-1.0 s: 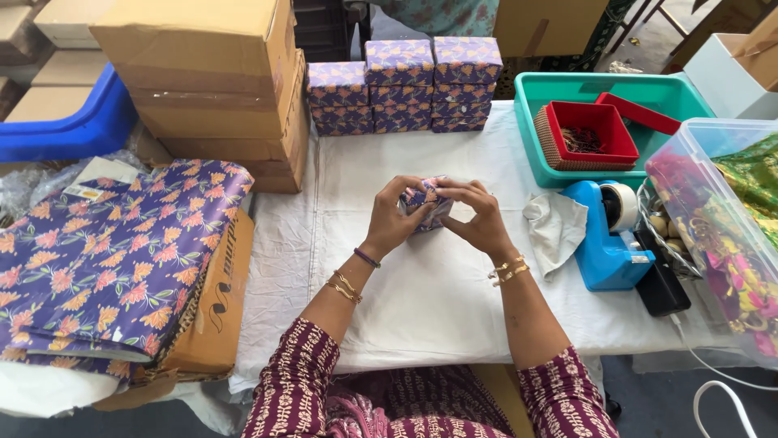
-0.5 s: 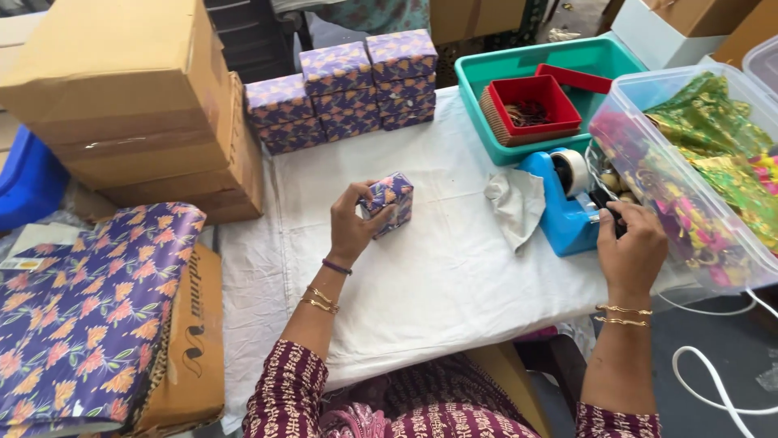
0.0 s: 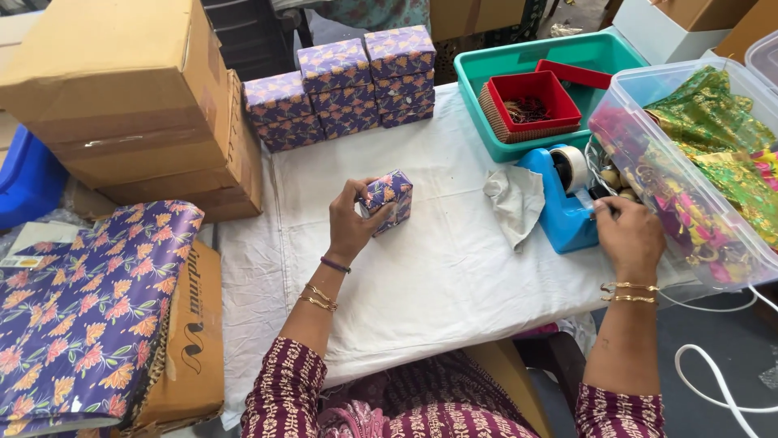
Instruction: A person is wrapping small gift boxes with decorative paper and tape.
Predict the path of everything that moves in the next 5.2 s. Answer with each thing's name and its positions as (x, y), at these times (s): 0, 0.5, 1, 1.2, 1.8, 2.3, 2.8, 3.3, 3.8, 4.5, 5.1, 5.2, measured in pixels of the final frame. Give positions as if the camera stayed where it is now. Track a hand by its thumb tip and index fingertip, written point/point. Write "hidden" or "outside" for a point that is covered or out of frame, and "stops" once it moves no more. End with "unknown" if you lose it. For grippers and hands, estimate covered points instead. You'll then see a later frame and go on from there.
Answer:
strip of clear tape: (586, 201) (587, 196) (605, 194) (608, 213) hidden hidden (403, 204) (406, 202) hidden hidden hidden hidden
right hand: (596, 203)/(604, 201) (597, 199)/(604, 205) (619, 199)/(621, 198) (610, 220)/(621, 208) (604, 228)/(631, 219) (557, 239)/(583, 227) (402, 209)/(421, 199) (406, 205)/(426, 202) (400, 200)/(417, 198) (398, 202)/(412, 201) (399, 201)/(428, 197) (401, 206)/(425, 197)

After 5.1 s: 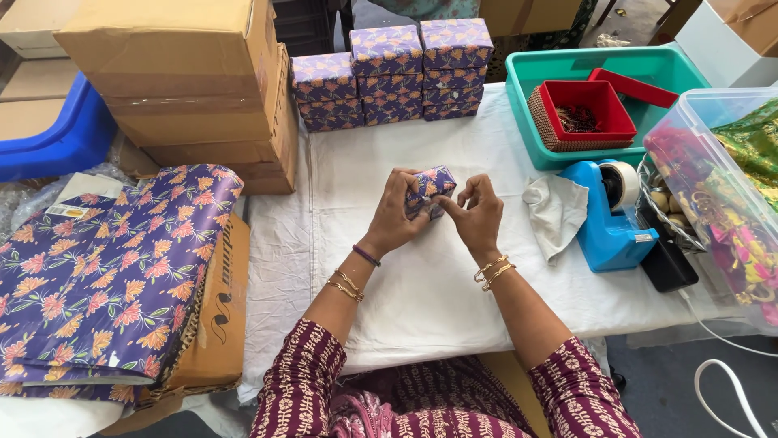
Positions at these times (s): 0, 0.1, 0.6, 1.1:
left hand: (427, 208)/(415, 188) (438, 205)/(414, 190) (416, 246)/(389, 159) (418, 244)/(410, 168)
right hand: (436, 196)/(466, 196) (436, 201)/(462, 196) (437, 220)/(429, 201) (452, 236)/(450, 154)

